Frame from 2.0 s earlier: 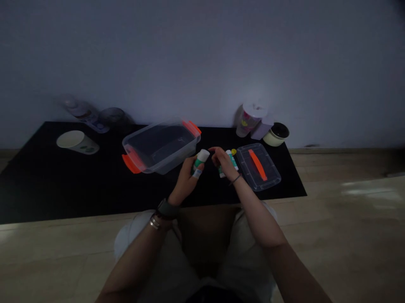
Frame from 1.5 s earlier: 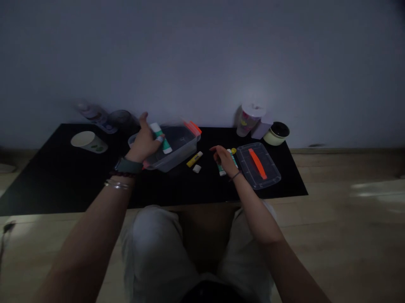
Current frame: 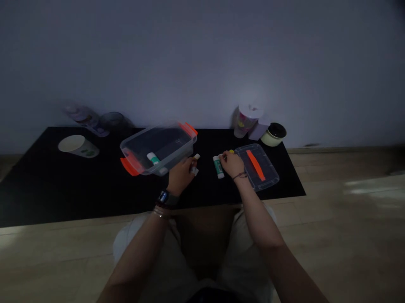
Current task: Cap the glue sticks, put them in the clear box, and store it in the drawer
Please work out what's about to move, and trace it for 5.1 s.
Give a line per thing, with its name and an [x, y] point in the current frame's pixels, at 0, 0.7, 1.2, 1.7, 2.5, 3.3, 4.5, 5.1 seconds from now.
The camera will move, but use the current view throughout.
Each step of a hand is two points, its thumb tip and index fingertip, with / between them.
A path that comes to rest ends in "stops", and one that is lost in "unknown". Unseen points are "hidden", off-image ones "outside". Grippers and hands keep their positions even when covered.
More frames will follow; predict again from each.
green and white glue stick: [218, 167] [214, 166] [210, 157] [207, 163] [197, 179] [197, 180] [207, 173] [204, 168]
white glue stick cap: [196, 172] [197, 172] [195, 158] [193, 156] [192, 179] hidden [199, 164] [199, 162]
left hand: [195, 165]/[197, 161] [198, 174]/[196, 169] [195, 158]/[197, 156] [194, 158]/[196, 156] [192, 156]/[201, 159] [202, 163]/[211, 161] [203, 166]/[207, 162] [203, 162]/[204, 158]
right hand: [221, 156]/[222, 158] [213, 169]/[218, 169] [208, 164]/[212, 158] [201, 170]/[206, 169] [199, 182]/[201, 177] [197, 184]/[200, 181] [197, 183]/[202, 181] [197, 177]/[201, 179]

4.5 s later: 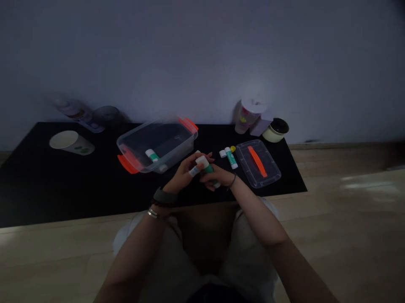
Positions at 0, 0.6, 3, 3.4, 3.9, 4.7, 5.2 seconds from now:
green and white glue stick: [209, 171] [205, 165] [161, 152] stops
green and white glue stick: [231, 157] [231, 157] [231, 157] [231, 157] [230, 154] [225, 148] [216, 153]
white glue stick cap: [201, 162] [201, 159] [159, 147] [158, 148] stops
left hand: [205, 163]/[209, 159] [205, 159]/[205, 155] [172, 135]/[159, 141] [169, 145]/[161, 146] [198, 157]/[200, 155] [202, 167]/[205, 166] [202, 161]/[203, 156]
right hand: [198, 181]/[203, 179] [198, 174]/[202, 176] [205, 157]/[203, 160] [205, 157]/[205, 159] [227, 153]/[229, 153] [219, 152]/[223, 148] [205, 156]/[209, 158]

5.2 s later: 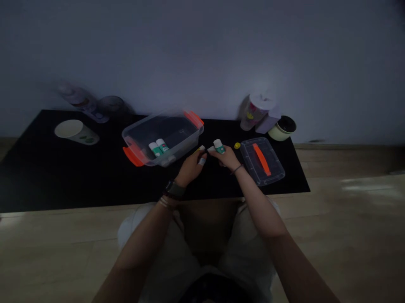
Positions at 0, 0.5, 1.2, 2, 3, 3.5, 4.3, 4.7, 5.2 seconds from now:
green and white glue stick: [220, 149] [219, 150] [214, 156] [214, 156] [203, 175] [203, 177] [215, 161] [216, 169] [213, 164]
white glue stick cap: [211, 150] [203, 150] [204, 147] [204, 153] [199, 175] [201, 176] [210, 156] [212, 160] [209, 157]
left hand: [206, 156]/[207, 152] [203, 147]/[206, 151] [200, 145]/[208, 145] [209, 156]/[207, 147] [202, 148]/[213, 152] [204, 153]/[217, 155] [215, 159]/[214, 152] [214, 162]/[218, 155] [214, 158]/[216, 154]
right hand: [209, 152]/[213, 153] [207, 154]/[209, 152] [209, 161]/[209, 159] [212, 160]/[214, 157] [204, 177]/[204, 173] [204, 177]/[205, 175] [207, 166]/[210, 168] [206, 179]/[210, 175] [201, 172]/[208, 173]

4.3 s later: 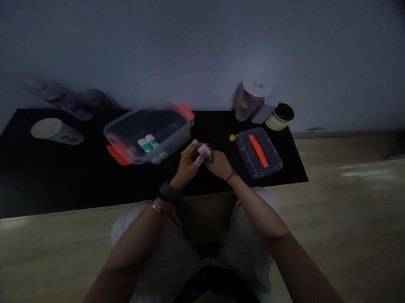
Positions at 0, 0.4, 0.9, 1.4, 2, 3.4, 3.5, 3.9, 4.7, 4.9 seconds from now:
green and white glue stick: [208, 155] [209, 164] [206, 159] [207, 158] [207, 167] [160, 135] [161, 135] [165, 133] [173, 129] [173, 129]
white glue stick cap: [204, 150] [204, 155] [202, 152] [204, 150] [202, 157] hidden hidden hidden [170, 125] [170, 125]
left hand: [208, 153]/[207, 146] [205, 157]/[210, 149] [206, 153]/[209, 148] [205, 152]/[209, 145] [206, 161]/[210, 155] [163, 133]/[159, 133] unknown
right hand: [200, 161]/[204, 163] [197, 175]/[203, 170] [194, 167]/[201, 168] [193, 165]/[202, 167] [195, 177]/[202, 175] [198, 148]/[199, 152] [198, 150]/[198, 153] [203, 143]/[203, 147] [234, 138]/[235, 133] [231, 140]/[231, 137]

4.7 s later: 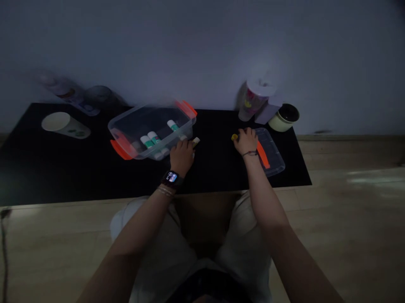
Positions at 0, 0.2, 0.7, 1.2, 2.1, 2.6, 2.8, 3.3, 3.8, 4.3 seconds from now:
yellow glue stick: [193, 143] [195, 145] [203, 147] [204, 149] [203, 151] [205, 149] [203, 150] [204, 148] [204, 145] [221, 139]
yellow glue stick cap: [234, 137] [232, 139] [214, 144] [210, 145] [207, 147] [210, 145] [207, 147] [207, 145] [209, 140] [228, 129]
left hand: [193, 151]/[193, 145] [192, 150]/[193, 145] [199, 152]/[204, 144] [203, 152]/[206, 146] [204, 153]/[206, 147] [206, 150]/[209, 150] [206, 152]/[208, 151] [204, 153]/[204, 144] [205, 152]/[204, 141] [167, 147]/[169, 143]
right hand: [236, 139]/[238, 133] [233, 140]/[233, 137] [212, 149]/[212, 144] [207, 146]/[208, 143] [205, 139]/[208, 151] [208, 137]/[210, 144] [205, 140]/[206, 145] [206, 138]/[209, 144] [206, 139]/[208, 139] [229, 125]/[227, 126]

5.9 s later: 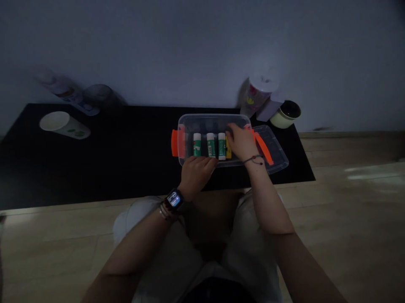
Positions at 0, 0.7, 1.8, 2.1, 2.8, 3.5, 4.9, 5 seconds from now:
clear lid with orange handle: [265, 149] [265, 150] [279, 140] [256, 116] [211, 139] [212, 135] stops
left hand: [214, 163]/[216, 164] [214, 161]/[215, 162] [177, 136]/[183, 130] [168, 131]/[177, 125] [182, 136]/[178, 123] [180, 135]/[179, 123] [184, 123]/[184, 114] [184, 123]/[184, 113]
right hand: [229, 131]/[228, 127] [257, 145]/[262, 137] [275, 129]/[286, 122] [254, 123]/[256, 102] [230, 130]/[227, 119] [238, 127]/[239, 112] [238, 123]/[243, 113] [240, 124]/[247, 114]

